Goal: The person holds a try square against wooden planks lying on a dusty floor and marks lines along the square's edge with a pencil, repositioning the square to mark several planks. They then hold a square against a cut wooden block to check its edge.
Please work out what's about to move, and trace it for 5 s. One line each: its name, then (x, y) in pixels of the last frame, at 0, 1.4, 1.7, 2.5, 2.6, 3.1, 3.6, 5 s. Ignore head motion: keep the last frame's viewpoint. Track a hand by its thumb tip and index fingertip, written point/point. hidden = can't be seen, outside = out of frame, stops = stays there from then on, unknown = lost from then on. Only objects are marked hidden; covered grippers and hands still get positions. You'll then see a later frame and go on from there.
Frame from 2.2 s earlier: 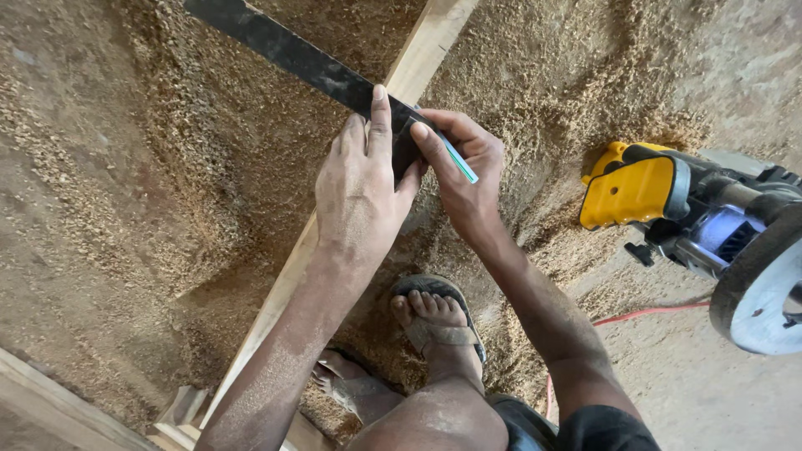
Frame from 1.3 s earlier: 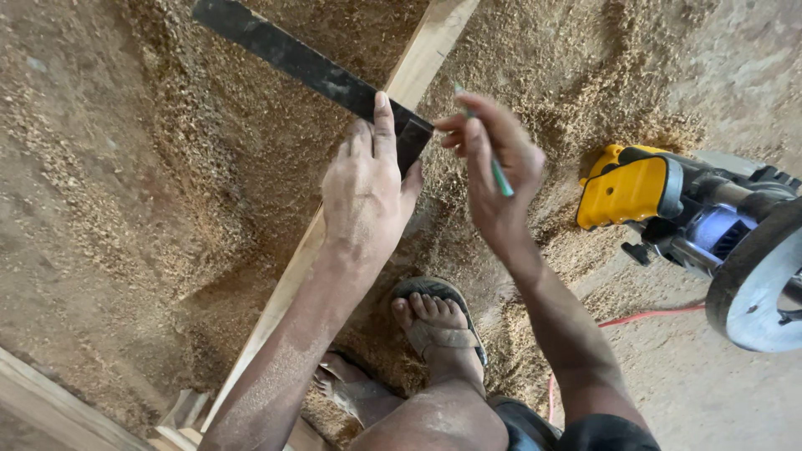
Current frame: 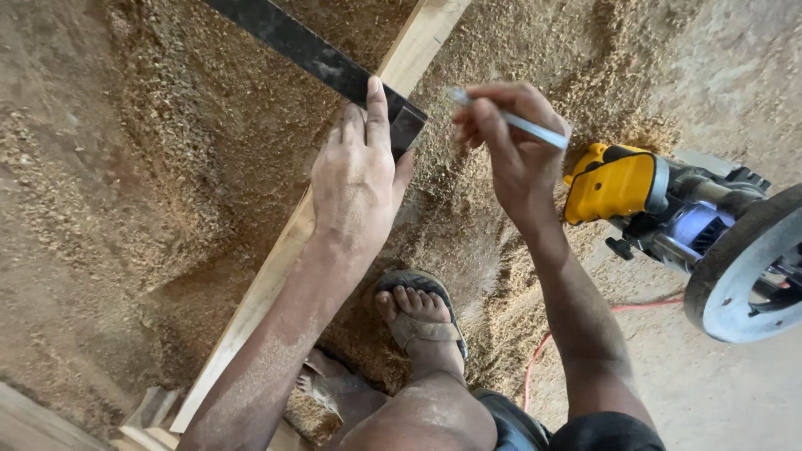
black metal try square: (321, 61) (344, 39) (341, 27) (331, 12) (330, 13) (331, 16) (326, 10) (320, 7)
blue-green pencil: (511, 120) (458, 116) (466, 112) (468, 102) (467, 103) (465, 104) (461, 103) (461, 57)
left hand: (411, 157)/(367, 81) (420, 129)/(385, 49) (427, 129)/(392, 42) (422, 124)/(383, 30) (423, 124)/(383, 29) (422, 129)/(382, 34) (419, 124)/(379, 28) (419, 121)/(375, 28)
right hand: (482, 102)/(468, 97) (426, 94)/(426, 79) (431, 87)/(432, 72) (428, 79)/(429, 61) (430, 79)/(428, 63) (429, 79)/(427, 65) (426, 79)/(426, 63) (430, 36)/(428, 30)

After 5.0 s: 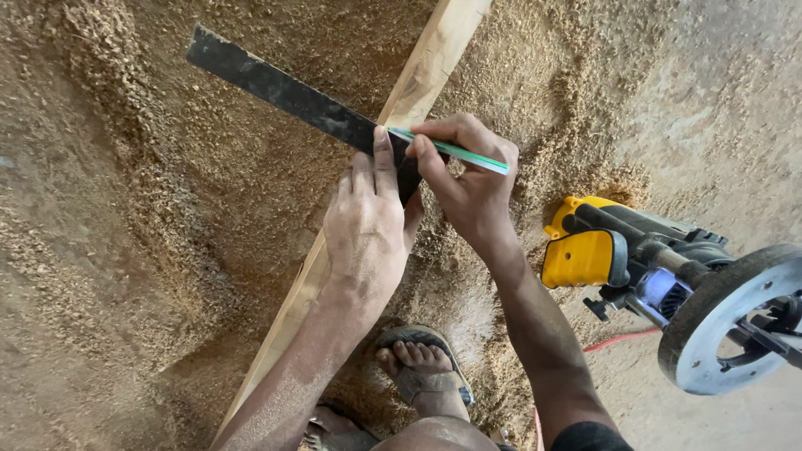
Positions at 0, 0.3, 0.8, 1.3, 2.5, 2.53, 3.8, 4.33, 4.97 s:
black metal try square: (323, 114) (320, 111) (328, 114) (362, 191) (383, 233) (367, 245) outside (195, 209) (452, 77)
blue-green pencil: (451, 150) (446, 148) (484, 198) (470, 240) (502, 329) (494, 342) (748, 274) hidden hidden
yellow and black electric router: (662, 286) (662, 286) (662, 286) (662, 286) (662, 286) (662, 286) (628, 260) (782, 279) hidden
left hand: (418, 195)/(373, 128) (417, 202)/(372, 131) (415, 193)/(372, 125) (330, 288)/(286, 249) (302, 361)/(273, 309) (310, 375)/(288, 321) (175, 267)/(180, 303) (297, 289)/(298, 304) (487, 203)/(476, 185)
right hand: (422, 136)/(420, 130) (414, 133)/(415, 132) (462, 161)/(451, 147) (443, 225)/(438, 212) (472, 305)/(460, 293) (456, 318)/(445, 304) (731, 280)/(692, 253) (753, 300)/(734, 278) (576, 209)/(570, 196)

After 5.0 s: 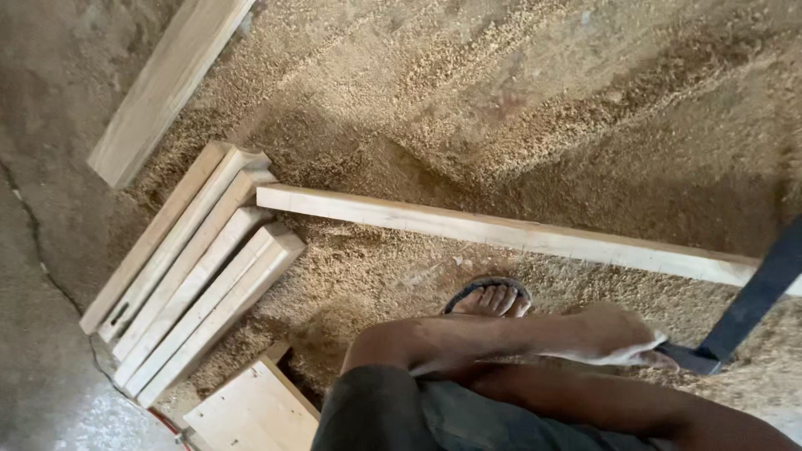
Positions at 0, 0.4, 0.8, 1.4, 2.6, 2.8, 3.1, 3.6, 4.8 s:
black metal try square: (749, 304) (706, 282) (681, 298) (693, 275) (729, 233) (733, 231) (737, 230) (730, 235) (743, 233)
blue-green pencil: hidden hidden hidden (692, 347) (731, 333) (733, 333) (742, 333) (728, 331) (738, 331)
left hand: (656, 359)/(649, 344) (653, 377)/(649, 360) (661, 419)/(650, 397) (616, 332)/(646, 249) (685, 321)/(760, 269) (689, 318)/(767, 267) (694, 316)/(772, 266) (695, 319)/(774, 267) (707, 308)/(775, 264)
right hand: (646, 423)/(638, 413) (640, 378)/(630, 370) (638, 349)/(625, 340) (683, 323)/(656, 322) (722, 300)/(698, 295) (722, 295)/(704, 294) (726, 295)/(714, 294) (714, 298)/(700, 297) (726, 296)/(713, 292)

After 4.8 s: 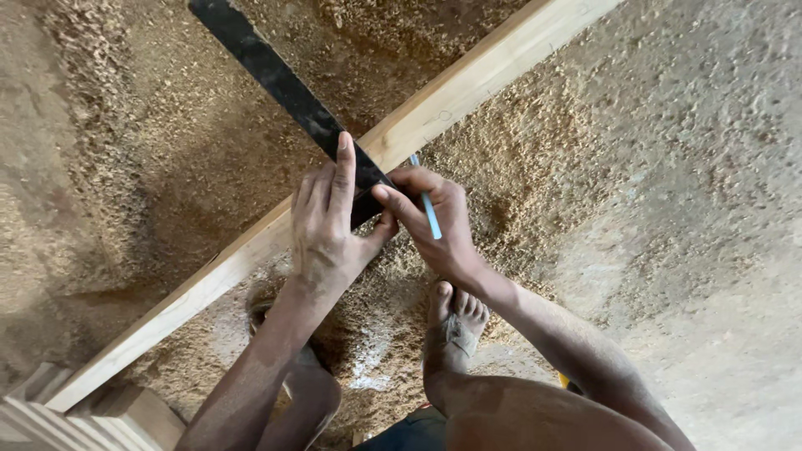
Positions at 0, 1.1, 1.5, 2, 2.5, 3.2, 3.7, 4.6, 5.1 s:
black metal try square: (307, 110) (306, 109) (308, 105) (313, 111) (311, 107) (342, 73) (346, 70) stops
blue-green pencil: (426, 200) (453, 216) (428, 189) (433, 192) (491, 221) (462, 191) (467, 187) (466, 186) (514, 189)
left hand: (386, 200)/(340, 135) (388, 204)/(339, 136) (392, 200)/(339, 134) (392, 201)/(339, 136) (390, 200)/(340, 138) (424, 182)/(382, 101) (427, 178)/(386, 97) stops
right hand: (372, 185)/(371, 181) (427, 192)/(421, 170) (394, 174)/(393, 162) (402, 175)/(401, 168) (444, 186)/(427, 178) (420, 167)/(409, 156) (425, 167)/(415, 157) (427, 166)/(413, 159) (488, 156)/(483, 143)

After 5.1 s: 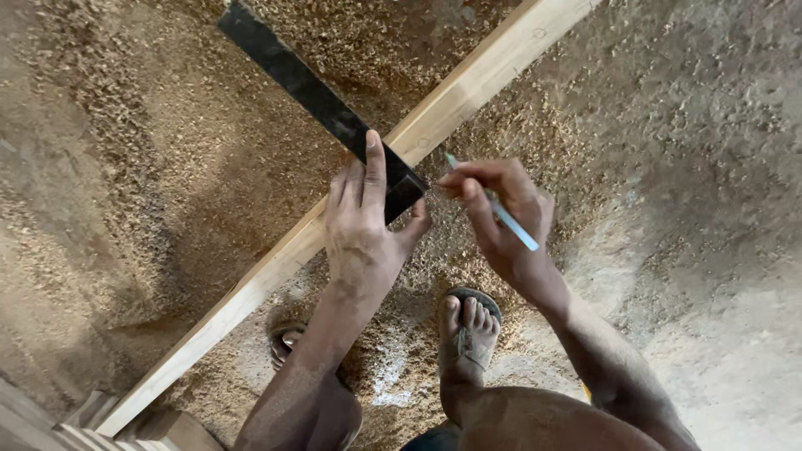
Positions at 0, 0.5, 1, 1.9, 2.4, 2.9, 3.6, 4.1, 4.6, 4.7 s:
black metal try square: (333, 114) (333, 112) (333, 112) (362, 78) (367, 63) (368, 61) (376, 59) (373, 57) (375, 64) (377, 64)
blue-green pencil: (495, 207) (469, 183) (479, 204) (478, 177) (486, 166) (489, 161) (511, 147) (498, 131) (563, 160) (522, 168)
left hand: (418, 198)/(366, 137) (415, 197)/(367, 131) (420, 199)/(368, 131) (440, 166)/(404, 87) (448, 164)/(412, 76) (448, 165)/(412, 76) (456, 159)/(410, 73) (451, 162)/(413, 72) stops
right hand: (466, 178)/(462, 166) (426, 172)/(427, 158) (442, 191)/(443, 183) (435, 156)/(426, 148) (443, 149)/(434, 141) (444, 147)/(434, 142) (482, 120)/(482, 110) (462, 121)/(467, 107) (512, 145)/(498, 135) (485, 152)/(469, 135)

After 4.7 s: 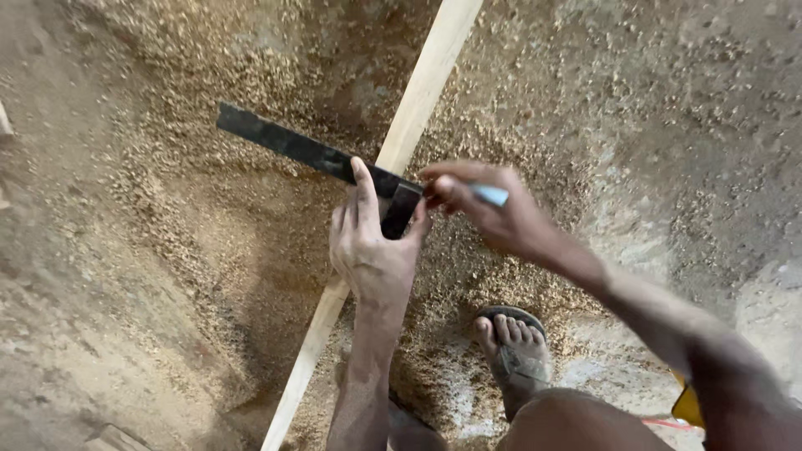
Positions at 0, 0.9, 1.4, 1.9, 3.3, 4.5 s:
black metal try square: (328, 160) (348, 114) (349, 112) (349, 110) (363, 76) (380, 34)
blue-green pencil: (479, 192) (479, 165) (478, 164) (483, 134) (501, 126) (522, 92)
left hand: (422, 204)/(350, 160) (436, 169)/(373, 110) (437, 164)/(376, 109) (440, 156)/(377, 107) (452, 134)/(393, 69) (469, 102)/(410, 25)
right hand: (438, 192)/(424, 181) (433, 156)/(423, 144) (435, 150)/(425, 139) (446, 122)/(443, 113) (455, 103)/(454, 76) (472, 55)/(467, 36)

